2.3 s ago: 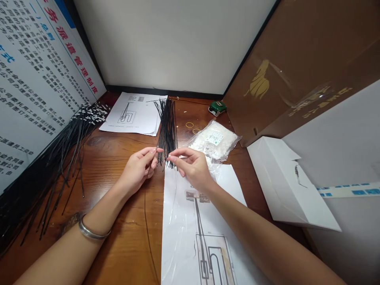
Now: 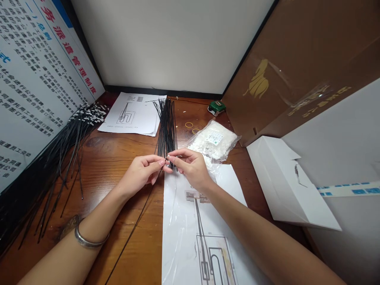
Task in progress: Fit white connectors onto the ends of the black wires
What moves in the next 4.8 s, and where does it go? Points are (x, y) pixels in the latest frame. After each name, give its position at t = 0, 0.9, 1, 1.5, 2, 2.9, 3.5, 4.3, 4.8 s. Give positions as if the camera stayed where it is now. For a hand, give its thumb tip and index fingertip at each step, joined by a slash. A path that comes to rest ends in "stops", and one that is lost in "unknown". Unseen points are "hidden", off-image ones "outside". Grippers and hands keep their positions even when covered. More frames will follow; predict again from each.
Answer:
thin black wire: (137, 221) (131, 222) (131, 222) (135, 223) (135, 224) (133, 226) (132, 227) (138, 226) (137, 226)

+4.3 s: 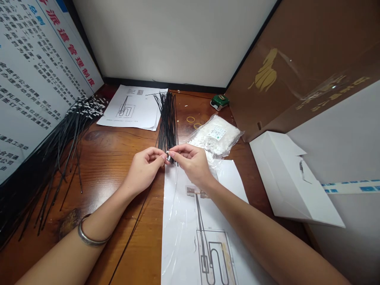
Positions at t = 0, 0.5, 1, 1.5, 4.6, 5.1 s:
left hand: (170, 154)/(167, 159) (169, 155)/(168, 160) (170, 156)/(168, 160) (169, 157)/(167, 161) (160, 140)/(157, 148) (155, 150)/(159, 173)
right hand: (168, 153)/(169, 153) (168, 154)/(171, 155) (168, 155)/(171, 157) (169, 156)/(171, 157) (175, 232)/(164, 233) (171, 171)/(159, 176)

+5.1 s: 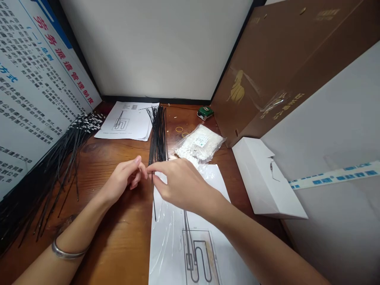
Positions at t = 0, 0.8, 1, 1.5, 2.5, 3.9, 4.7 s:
thin black wire: (153, 198) (143, 215) (140, 216) (138, 214) (127, 217) (127, 218) (131, 218)
left hand: (142, 158)/(147, 178) (155, 159)/(154, 159) (156, 159)/(155, 163) (156, 159)/(157, 162) (155, 160)/(155, 167) (159, 164)/(157, 172) (160, 164)/(158, 167)
right hand: (156, 176)/(146, 181) (196, 150)/(190, 151) (201, 153)/(195, 153) (198, 154)/(193, 154) (156, 160)/(156, 162) (156, 159)/(160, 165) (157, 159)/(161, 165)

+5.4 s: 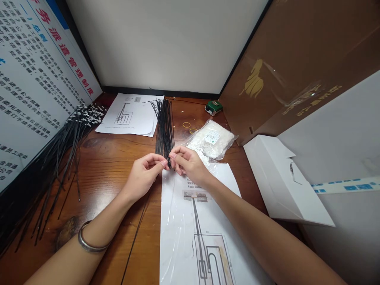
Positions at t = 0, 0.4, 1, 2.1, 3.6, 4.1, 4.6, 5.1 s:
right hand: (169, 153)/(172, 158) (169, 159)/(166, 157) (167, 159)/(168, 159) (168, 158)/(167, 157) (171, 157)/(167, 153) (170, 151)/(170, 153) (170, 154)/(163, 150) (168, 156)/(167, 155)

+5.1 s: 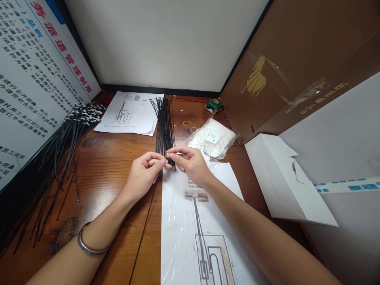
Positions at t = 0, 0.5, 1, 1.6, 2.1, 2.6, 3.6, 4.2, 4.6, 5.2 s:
right hand: (168, 155)/(167, 155) (168, 158)/(168, 157) (170, 158)/(170, 159) (170, 159)/(170, 159) stops

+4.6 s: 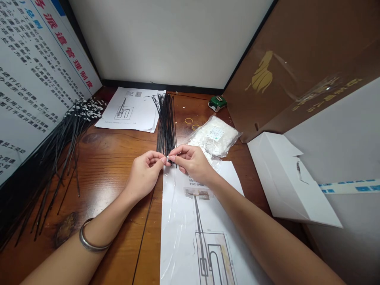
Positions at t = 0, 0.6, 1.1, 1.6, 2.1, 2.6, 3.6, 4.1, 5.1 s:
thin black wire: (147, 220) (147, 220) (147, 221) (147, 220) (150, 221) (150, 221) (152, 220) (153, 220) (130, 216)
left hand: (168, 158)/(166, 161) (168, 158)/(166, 161) (168, 157)/(166, 162) (167, 155)/(167, 159) (170, 160)/(171, 167) (168, 156)/(167, 162) (169, 157)/(168, 165) (169, 157)/(167, 167) (148, 144)/(147, 143)
right hand: (167, 158)/(172, 158) (167, 157)/(170, 159) (167, 157)/(170, 159) (168, 153)/(170, 155) (170, 158)/(173, 159) (169, 156)/(170, 155) (168, 155)/(168, 155) (168, 156)/(167, 159) (212, 140)/(211, 143)

